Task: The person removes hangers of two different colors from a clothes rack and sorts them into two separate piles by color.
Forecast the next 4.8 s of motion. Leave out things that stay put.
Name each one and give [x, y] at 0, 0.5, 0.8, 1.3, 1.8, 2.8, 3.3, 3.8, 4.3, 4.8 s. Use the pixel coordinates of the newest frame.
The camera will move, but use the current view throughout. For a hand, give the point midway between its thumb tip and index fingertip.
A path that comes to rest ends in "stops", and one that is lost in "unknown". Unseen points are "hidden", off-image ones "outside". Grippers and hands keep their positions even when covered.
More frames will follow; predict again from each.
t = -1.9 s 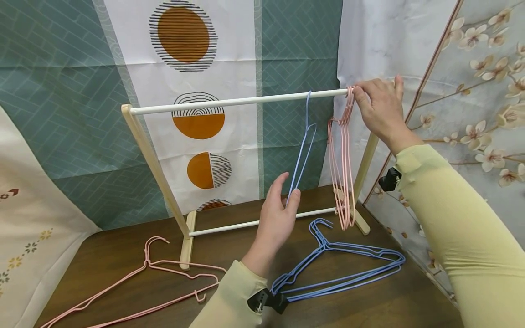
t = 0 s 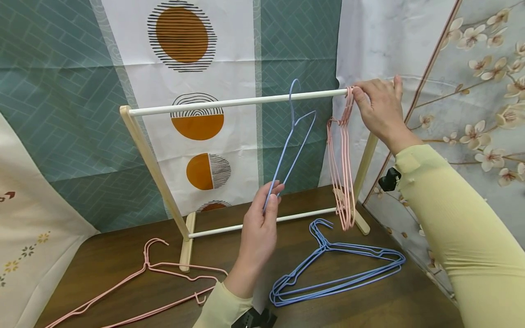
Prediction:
blue wire hanger: [291, 153] [285, 166] [283, 179] [283, 195] [297, 214] [336, 250] [338, 258] [341, 260] [343, 260] [350, 260]
left hand: [276, 189] [265, 206] [261, 218] [260, 226] [270, 234] [303, 256] [305, 258] [300, 260] [298, 256] [327, 196]

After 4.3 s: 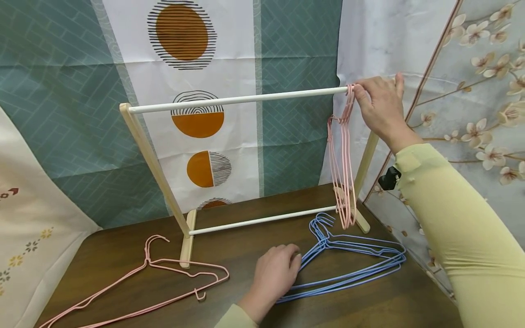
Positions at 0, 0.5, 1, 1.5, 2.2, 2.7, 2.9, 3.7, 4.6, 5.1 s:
pink wire hanger: [336, 166] [336, 166] [336, 166] [338, 159] [333, 158] [325, 146] [323, 143] [303, 147] [269, 144] [251, 157]
left hand: [297, 254] [325, 194] [338, 177] [346, 181] [336, 182] [320, 175] [318, 175] [295, 176] [242, 184] [209, 197]

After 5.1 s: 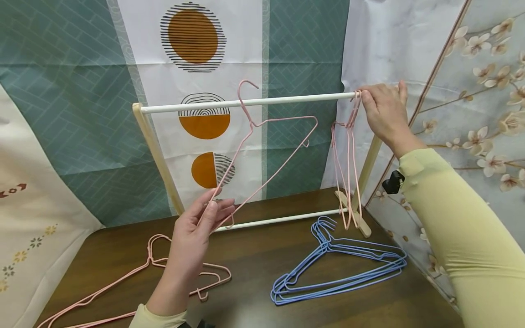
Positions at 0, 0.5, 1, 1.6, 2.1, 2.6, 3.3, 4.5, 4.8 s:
pink wire hanger: [258, 159] [249, 187] [238, 213] [200, 249] [167, 270] [155, 278] [142, 287] [155, 283] [159, 281]
left hand: [217, 196] [189, 220] [155, 246] [102, 282] [59, 304] [52, 300] [63, 303] unknown

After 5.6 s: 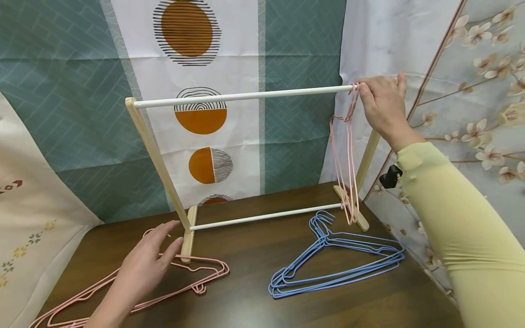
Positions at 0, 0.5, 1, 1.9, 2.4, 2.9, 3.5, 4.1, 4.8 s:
pink wire hanger: [340, 164] [340, 164] [340, 164] [340, 164] [340, 164] [340, 164] [334, 157] [326, 150] [312, 145]
left hand: [179, 231] [226, 211] [259, 202] [320, 194] [340, 186] [346, 180] [331, 181] [321, 178] [299, 175]

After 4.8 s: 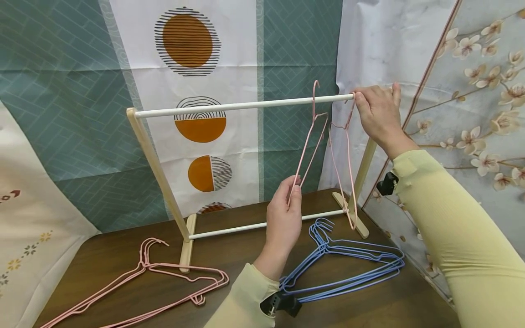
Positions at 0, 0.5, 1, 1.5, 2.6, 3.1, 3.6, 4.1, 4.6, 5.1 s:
pink wire hanger: [310, 152] [292, 152] [273, 164] [255, 190] [210, 237] [177, 255] [166, 270] [149, 273] [146, 278] [143, 283]
left hand: [298, 182] [274, 184] [236, 198] [201, 217] [138, 257] [103, 275] [85, 287] [60, 295] [70, 290] [66, 296]

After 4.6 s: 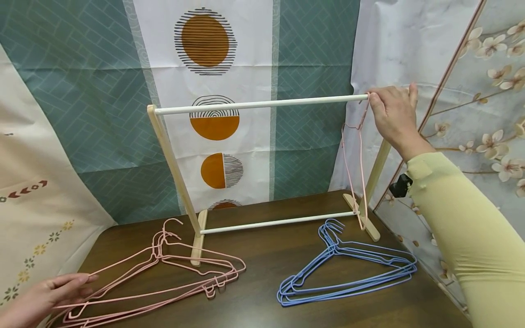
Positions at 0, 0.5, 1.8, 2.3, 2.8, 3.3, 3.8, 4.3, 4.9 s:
left hand: [90, 278] [87, 283] [101, 242] [135, 228] [178, 220] [228, 215] [278, 210] [317, 203] [349, 191]

